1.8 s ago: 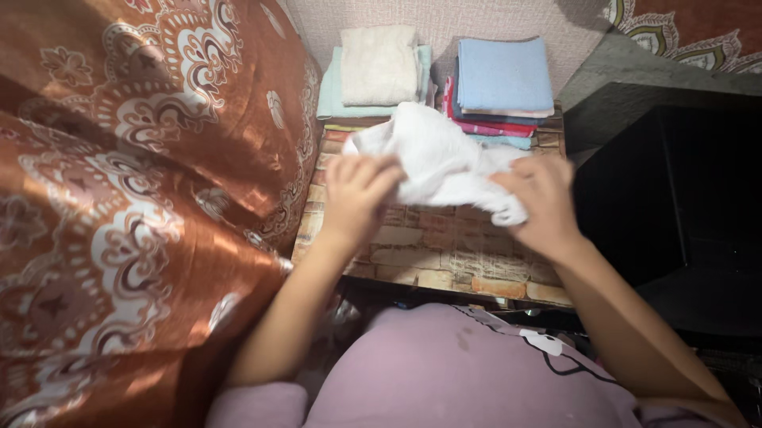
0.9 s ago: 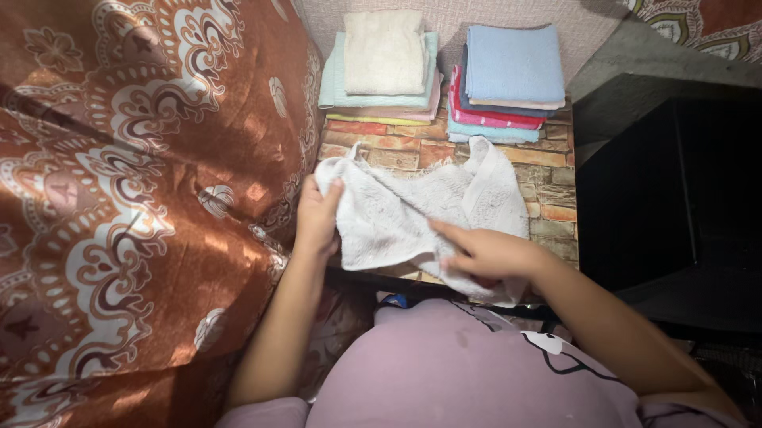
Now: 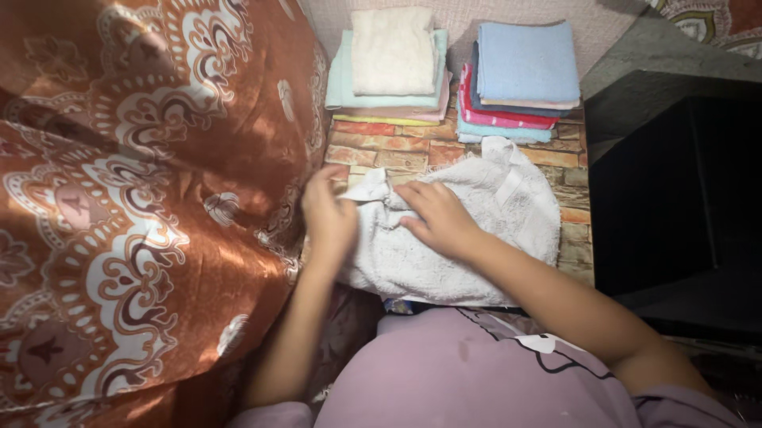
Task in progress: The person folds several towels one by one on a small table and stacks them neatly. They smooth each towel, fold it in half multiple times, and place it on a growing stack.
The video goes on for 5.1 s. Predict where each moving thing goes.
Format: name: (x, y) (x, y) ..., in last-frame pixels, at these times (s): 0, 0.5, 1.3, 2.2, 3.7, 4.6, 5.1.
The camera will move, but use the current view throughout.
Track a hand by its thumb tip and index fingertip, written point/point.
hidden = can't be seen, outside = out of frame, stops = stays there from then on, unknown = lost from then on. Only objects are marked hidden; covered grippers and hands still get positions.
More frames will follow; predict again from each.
white terry towel: (458, 232) (452, 234) (453, 234) (448, 215) (470, 217) (445, 211) (436, 207)
left hand: (340, 197)/(337, 169) (377, 201)/(366, 189) (341, 173)/(339, 173) (343, 207)/(327, 201) (396, 164)/(403, 156) (436, 207)/(436, 168) (417, 242)/(406, 247)
right hand: (402, 222)/(397, 189) (398, 212)/(403, 179) (417, 184)/(426, 146) (410, 217)/(409, 174) (411, 281)/(417, 271) (522, 225)/(512, 216) (461, 228)/(442, 215)

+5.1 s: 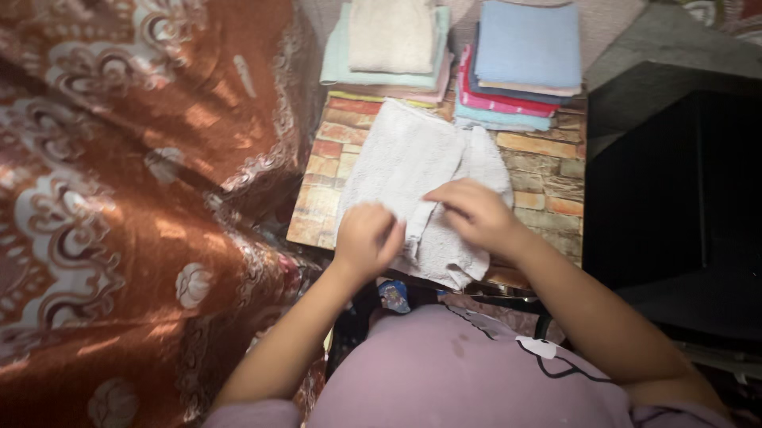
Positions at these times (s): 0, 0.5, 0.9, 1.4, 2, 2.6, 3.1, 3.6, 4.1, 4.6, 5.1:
white terry towel: (423, 190) (416, 197) (427, 198) (429, 194) (392, 204) (385, 190) (386, 198) (409, 196) (426, 186) (438, 173) (418, 174)
left hand: (402, 224)/(390, 228) (366, 266)/(362, 261) (438, 252)/(436, 225) (462, 268)/(464, 254) (344, 230)/(340, 228) (398, 241)/(389, 203) (380, 245)/(377, 218) (336, 239)/(357, 228) (376, 199)/(385, 190) (382, 152)/(387, 157) (383, 155)/(385, 159)
right hand: (447, 213)/(428, 199) (423, 227)/(407, 216) (510, 166)/(500, 148) (535, 174)/(542, 162) (414, 144)/(410, 129) (383, 186)/(376, 149) (450, 147)/(455, 148) (419, 262)/(398, 242) (467, 199)/(454, 180) (483, 131)/(475, 139) (410, 171)/(405, 137)

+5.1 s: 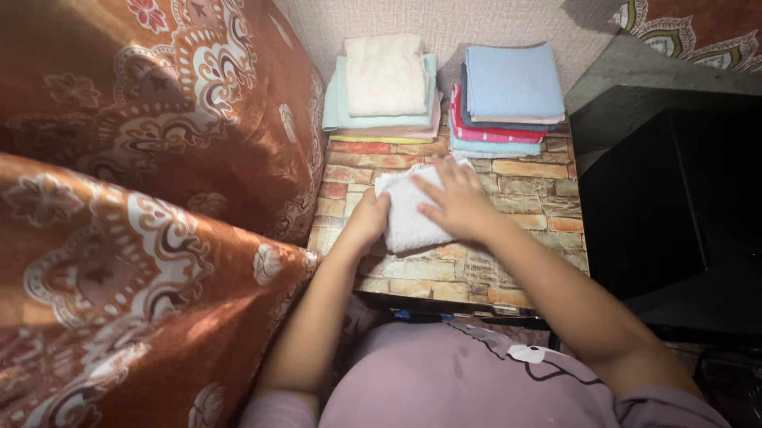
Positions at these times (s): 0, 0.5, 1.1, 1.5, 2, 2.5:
white terry towel: (423, 207) (426, 227) (642, 216) (728, 192) (756, 204) (756, 204)
left hand: (388, 192)/(388, 195) (406, 223)/(410, 201) (624, 171)/(633, 156) (722, 210)/(732, 169) (657, 199)/(665, 177) (538, 113)/(539, 97)
right hand: (416, 206)/(408, 174) (429, 220)/(428, 173) (690, 191)/(679, 171) outside (692, 229)/(698, 190) (542, 217)/(544, 181)

